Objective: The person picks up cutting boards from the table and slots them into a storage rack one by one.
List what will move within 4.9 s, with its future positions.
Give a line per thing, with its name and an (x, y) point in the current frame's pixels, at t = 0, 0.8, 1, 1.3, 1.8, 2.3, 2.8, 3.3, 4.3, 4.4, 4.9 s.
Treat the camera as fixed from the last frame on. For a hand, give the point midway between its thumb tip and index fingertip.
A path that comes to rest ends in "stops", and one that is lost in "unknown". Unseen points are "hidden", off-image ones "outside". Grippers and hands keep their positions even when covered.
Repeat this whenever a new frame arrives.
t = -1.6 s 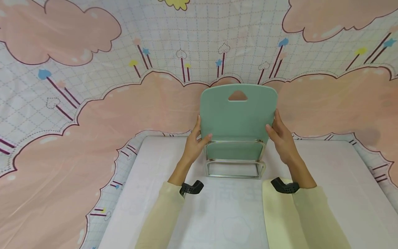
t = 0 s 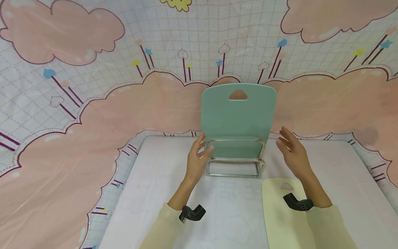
cream cutting board: (291, 219) (291, 219) (291, 219) (291, 219) (291, 219) (291, 219) (285, 211) (285, 209) (289, 208) (290, 208) (290, 205)
left hand: (204, 139) (226, 168) (237, 179) (247, 189) (252, 198) (254, 203) (256, 203) (257, 203) (258, 198) stops
right hand: (275, 133) (290, 169) (296, 178) (303, 189) (311, 206) (311, 211) (315, 211) unknown

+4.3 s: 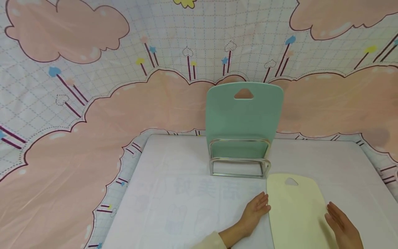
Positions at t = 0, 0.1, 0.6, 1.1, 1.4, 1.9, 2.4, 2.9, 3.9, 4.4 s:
cream cutting board: (298, 212) (299, 212) (299, 210) (298, 207) (298, 206) (298, 205) (299, 204) (299, 204) (304, 205) (306, 201)
left hand: (263, 199) (263, 199) (263, 196) (263, 193) (263, 191) (264, 189) (261, 187) (263, 185) (267, 183) (270, 181)
right hand: (324, 207) (324, 206) (324, 205) (322, 201) (321, 200) (321, 197) (325, 197) (325, 191) (333, 190) (336, 187)

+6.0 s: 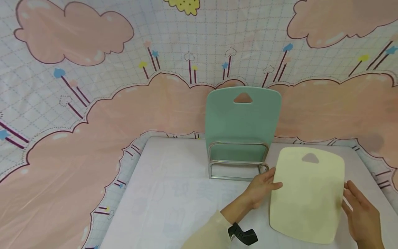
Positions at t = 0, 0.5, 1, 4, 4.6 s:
cream cutting board: (307, 193) (310, 189) (313, 183) (313, 172) (315, 161)
left hand: (275, 175) (277, 173) (277, 171) (277, 164) (275, 156)
right hand: (342, 186) (344, 184) (351, 183) (347, 183) (347, 172)

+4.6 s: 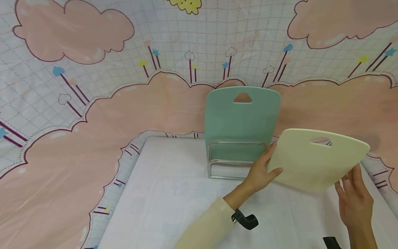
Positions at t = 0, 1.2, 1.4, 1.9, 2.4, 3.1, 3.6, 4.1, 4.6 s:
cream cutting board: (314, 160) (300, 154) (299, 154) (294, 151) (290, 150) (281, 148) (278, 147) (272, 147) (266, 147)
left hand: (275, 155) (263, 150) (262, 149) (258, 148) (254, 146) (246, 144) (243, 144) unknown
right hand: (345, 170) (328, 164) (326, 163) (320, 161) (315, 159) (306, 157) (303, 157) (297, 156) (292, 155)

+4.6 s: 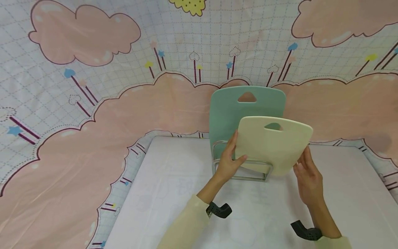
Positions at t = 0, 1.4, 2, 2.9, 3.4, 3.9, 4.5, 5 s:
cream cutting board: (271, 146) (255, 146) (249, 148) stops
left hand: (238, 143) (223, 143) (218, 146) (218, 148) (218, 149) (218, 151) (218, 149) (219, 147)
right hand: (297, 154) (278, 152) (271, 153) (270, 155) (270, 155) (270, 155) (268, 153) (266, 151)

